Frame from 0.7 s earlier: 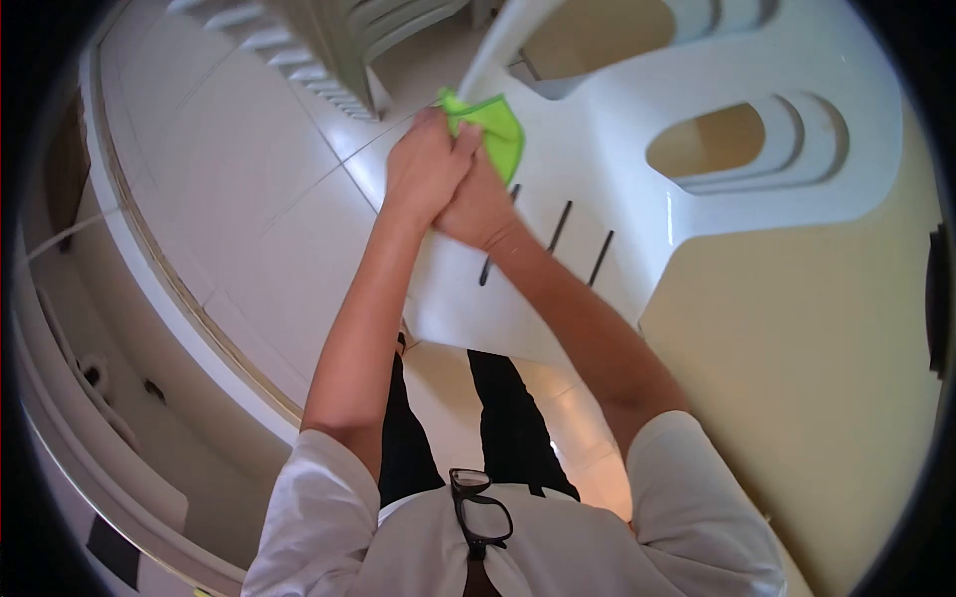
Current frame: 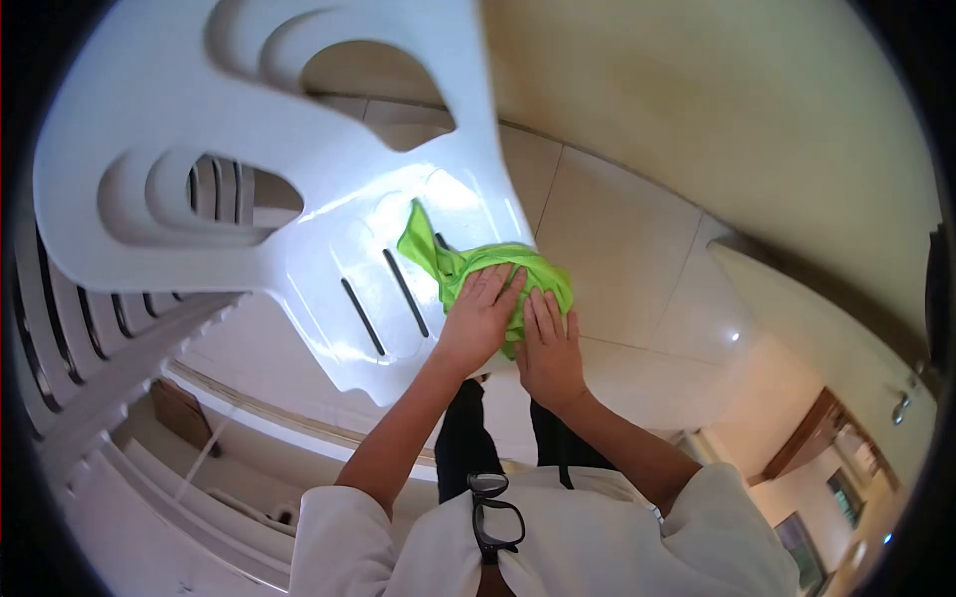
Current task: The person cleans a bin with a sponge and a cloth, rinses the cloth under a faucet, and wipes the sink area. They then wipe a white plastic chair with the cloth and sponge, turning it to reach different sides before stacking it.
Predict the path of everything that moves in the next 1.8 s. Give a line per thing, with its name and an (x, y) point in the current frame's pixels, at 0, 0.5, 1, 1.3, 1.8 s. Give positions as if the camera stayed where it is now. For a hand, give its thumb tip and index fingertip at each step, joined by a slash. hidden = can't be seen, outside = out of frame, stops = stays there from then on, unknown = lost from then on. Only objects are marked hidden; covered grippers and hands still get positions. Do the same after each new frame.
green cleaning cloth: (493, 273) (510, 225) (538, 251) (552, 294) (548, 280)
left hand: (505, 297)/(515, 268) (550, 251)/(538, 247) (563, 306)/(555, 300) (563, 342)/(597, 326) (415, 322)/(411, 292)
right hand: (517, 336)/(527, 293) (556, 262)/(542, 241) (551, 318)/(552, 297) (527, 330)/(530, 312) (536, 295)/(536, 289)

